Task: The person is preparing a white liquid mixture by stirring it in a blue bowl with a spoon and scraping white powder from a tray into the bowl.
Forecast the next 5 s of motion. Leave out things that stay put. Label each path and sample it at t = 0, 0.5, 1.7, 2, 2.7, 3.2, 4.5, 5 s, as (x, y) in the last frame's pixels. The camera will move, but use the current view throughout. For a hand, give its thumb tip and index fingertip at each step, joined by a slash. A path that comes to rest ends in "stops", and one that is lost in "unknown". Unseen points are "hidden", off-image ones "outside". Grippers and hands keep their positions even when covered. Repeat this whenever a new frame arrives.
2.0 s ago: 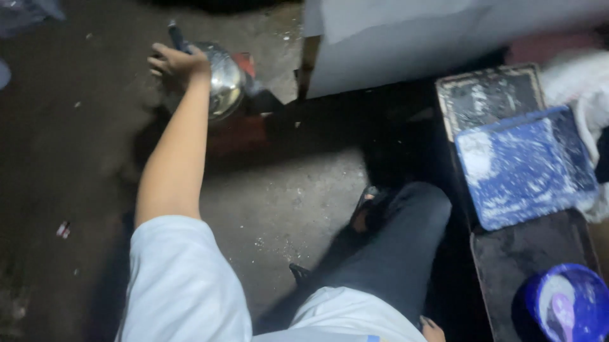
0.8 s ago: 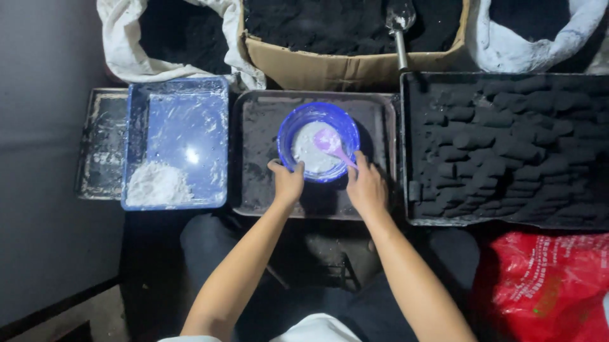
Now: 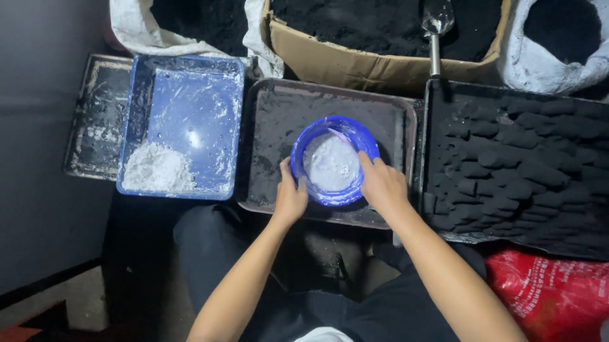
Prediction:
purple plastic spoon: (348, 144) (331, 182) (362, 149) (323, 182) (351, 177) (358, 150) (338, 191) (325, 194)
left hand: (305, 178)/(294, 158) (296, 172)/(286, 155) (289, 176)/(280, 155) (286, 176)/(277, 156) (284, 177)/(275, 157) (287, 178)/(277, 157) stops
right hand: (368, 176)/(362, 157) (349, 199)/(334, 183) (354, 165)/(356, 154) (326, 194)/(319, 179) (340, 196)/(341, 178) (349, 166)/(352, 154) (346, 214)/(338, 190) (330, 217)/(322, 192)

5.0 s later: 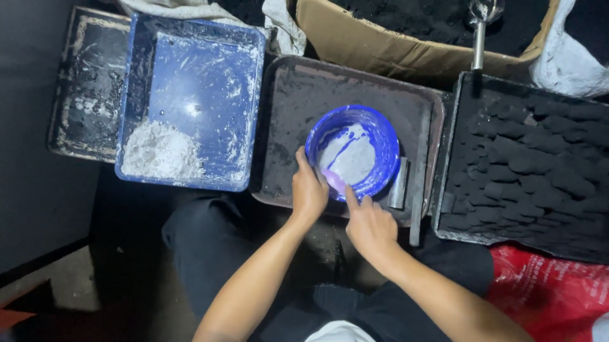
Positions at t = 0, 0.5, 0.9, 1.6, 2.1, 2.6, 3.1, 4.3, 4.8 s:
purple plastic spoon: (339, 185) (339, 176) (379, 149) (355, 172) (357, 143) (379, 152) (360, 148) (367, 161) (364, 142)
right hand: (357, 217)/(349, 189) (364, 203)/(351, 179) (399, 174)/(395, 161) (358, 174)/(355, 176) (376, 158)/(370, 151) (396, 165)/(391, 165) (365, 161)/(361, 160) (376, 209)/(378, 176) (379, 180)/(370, 155)

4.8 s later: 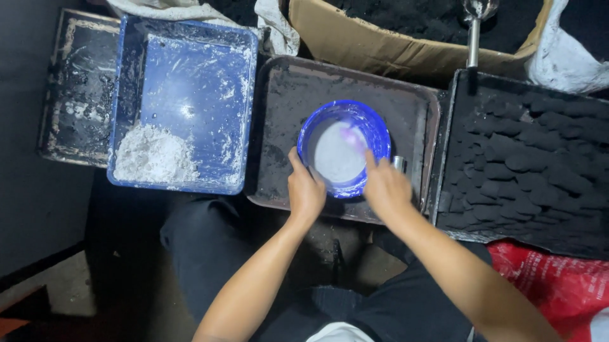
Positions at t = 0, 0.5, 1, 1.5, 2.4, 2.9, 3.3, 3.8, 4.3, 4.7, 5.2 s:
purple plastic spoon: (360, 143) (331, 158) (334, 168) (362, 165) (351, 171) (330, 157) (367, 151) (344, 175) (328, 153) (359, 157) (345, 173)
right hand: (375, 181)/(366, 156) (357, 189)/(345, 164) (362, 182)/(348, 167) (382, 188)/(378, 177) (364, 183)/(366, 187) (341, 175)/(343, 173) (379, 167)/(384, 172) (361, 191)/(361, 193) (339, 171)/(341, 174) (370, 169)/(375, 176) (366, 184)/(365, 186)

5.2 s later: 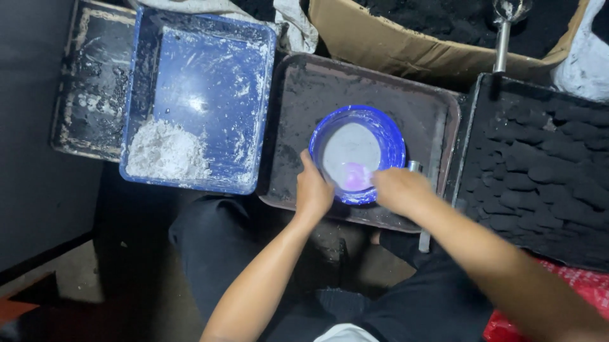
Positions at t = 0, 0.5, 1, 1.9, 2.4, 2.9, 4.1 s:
blue plastic bowl: (357, 155) (356, 153) (358, 154) (357, 143) (355, 145) (353, 147) (356, 141)
purple plastic spoon: (362, 178) (370, 141) (364, 181) (357, 142) (364, 145) (354, 173) (340, 150)
left hand: (326, 175)/(311, 150) (326, 172)/(311, 147) (325, 177)/(312, 156) (330, 173)/(312, 167) (331, 176)/(315, 169) (327, 173)/(311, 165) (340, 169)/(317, 163)
right hand: (383, 191)/(381, 191) (390, 147)/(392, 152) (383, 198)/(380, 196) (367, 171)/(358, 148) (365, 172)/(366, 152) (379, 197)/(361, 178) (356, 178)/(341, 156)

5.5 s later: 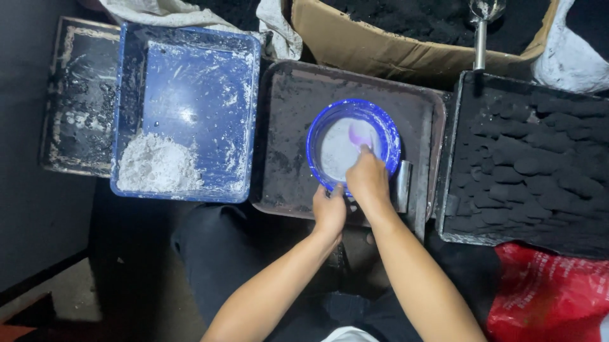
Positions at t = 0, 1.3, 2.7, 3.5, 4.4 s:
purple plastic spoon: (362, 140) (357, 147) (340, 149) (343, 170) (374, 159)
left hand: (347, 182)/(331, 177) (338, 180)/(323, 178) (333, 181)/(322, 178) (339, 180)/(324, 178) (337, 179)/(324, 176)
right hand: (363, 165)/(362, 150) (371, 172)/(358, 152) (359, 177)/(341, 160) (367, 195)/(347, 180) (399, 180)/(383, 168)

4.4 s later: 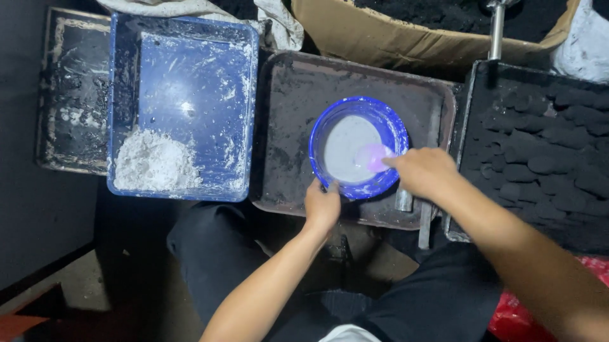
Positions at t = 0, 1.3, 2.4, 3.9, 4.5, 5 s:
purple plastic spoon: (379, 159) (348, 153) (361, 153) (379, 167) (347, 162) (358, 172)
right hand: (405, 181)/(388, 168) (365, 182)/(346, 161) (376, 185)/(362, 164) (393, 200)/(380, 177) (375, 181)/(354, 169) (367, 205)/(365, 195)

